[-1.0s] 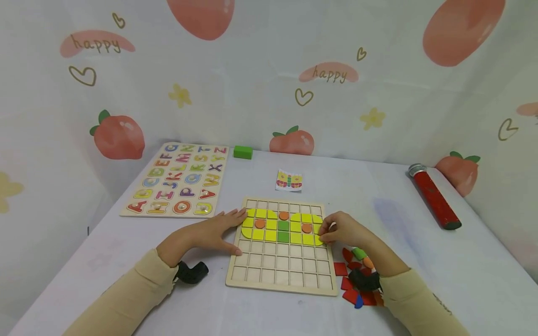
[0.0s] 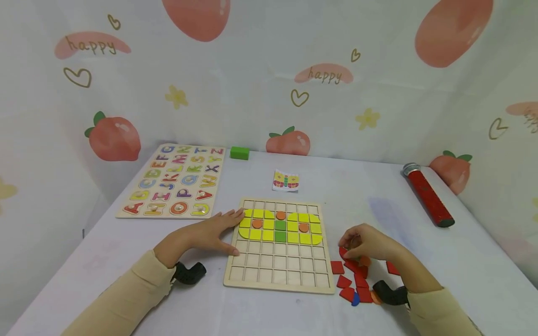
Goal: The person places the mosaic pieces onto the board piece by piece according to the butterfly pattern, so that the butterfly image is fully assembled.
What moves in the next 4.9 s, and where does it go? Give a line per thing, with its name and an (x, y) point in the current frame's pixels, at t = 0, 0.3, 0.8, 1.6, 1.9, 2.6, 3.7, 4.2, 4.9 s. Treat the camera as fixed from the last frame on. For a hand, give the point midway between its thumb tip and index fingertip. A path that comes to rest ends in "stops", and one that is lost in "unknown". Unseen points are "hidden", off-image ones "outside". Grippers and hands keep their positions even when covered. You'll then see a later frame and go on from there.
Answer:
red quarter-circle tile: (344, 252) (340, 253) (335, 242) (261, 238) (244, 243) stops
right hand: (339, 255) (337, 256) (328, 248) (257, 239) (242, 242) (240, 246) (314, 238) (369, 243) (387, 267)

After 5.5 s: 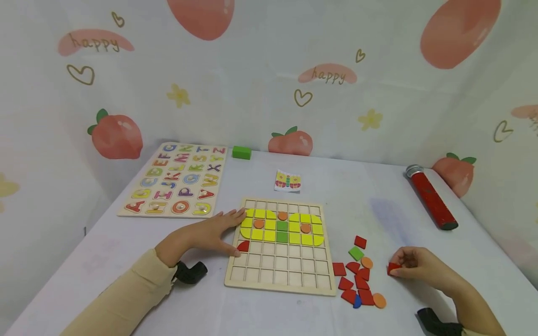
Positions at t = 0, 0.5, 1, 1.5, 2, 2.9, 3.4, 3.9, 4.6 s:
red square tile: (393, 269) (374, 258) (326, 241) (280, 240) (257, 244) stops
right hand: (390, 270) (370, 256) (324, 241) (279, 238) (256, 243) (266, 243) (317, 234) (352, 237) (358, 240)

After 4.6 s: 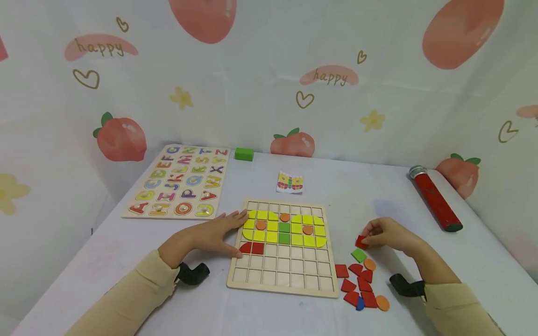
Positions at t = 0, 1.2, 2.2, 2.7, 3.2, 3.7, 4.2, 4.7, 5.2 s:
red square tile: (361, 242) (291, 235) (271, 249) stops
right hand: (360, 242) (288, 234) (271, 249) (292, 247) (335, 259) (361, 269) (371, 265) (364, 260) (356, 258)

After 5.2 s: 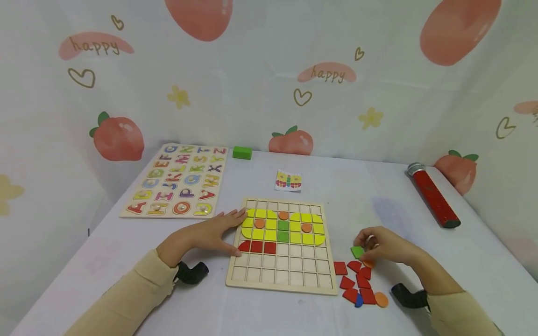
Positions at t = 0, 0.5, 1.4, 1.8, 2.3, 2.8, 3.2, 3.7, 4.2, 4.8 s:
green square tile: (357, 251) (335, 245) (283, 246) stops
red square tile: (340, 268) (340, 268) (340, 268) (340, 268) (340, 268) (340, 268) (340, 268) (341, 268) (325, 252) (297, 249)
right hand: (354, 256) (332, 243) (282, 246) (282, 248) (299, 251) (324, 256) (333, 265) (337, 267) (323, 251) (295, 248)

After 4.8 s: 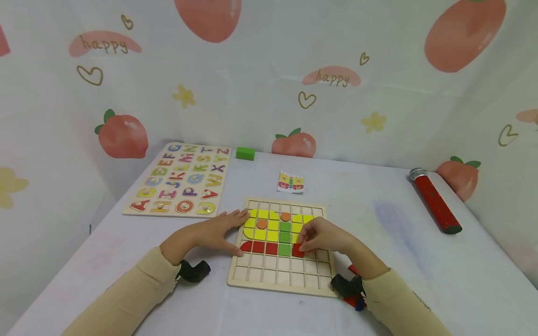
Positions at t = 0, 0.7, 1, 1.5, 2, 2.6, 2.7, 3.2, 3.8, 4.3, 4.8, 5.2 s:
red square tile: (368, 298) (368, 298) (368, 298) (368, 298) (368, 298) (367, 296) (367, 296) (363, 283) (328, 257) (311, 252) stops
right hand: (297, 249) (300, 249) (322, 246) (353, 271) (366, 296) (365, 299) (365, 299) (362, 285) (327, 256) (309, 249) (310, 251) (329, 250)

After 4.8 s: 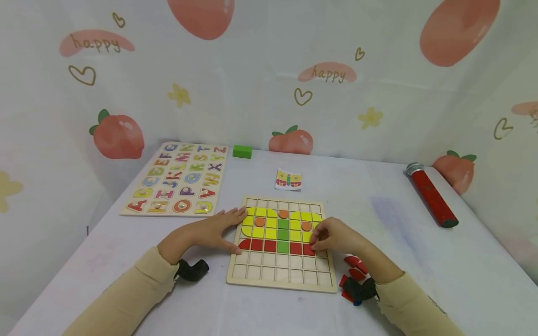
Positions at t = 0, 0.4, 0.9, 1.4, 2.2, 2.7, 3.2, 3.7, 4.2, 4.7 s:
red quarter-circle tile: (351, 260) (351, 260) (351, 260) (351, 260) (324, 247) (321, 251) stops
right hand: (308, 248) (327, 247) (346, 259) (348, 264) (322, 247) (318, 250) (318, 250) (332, 253) (358, 270) (361, 273)

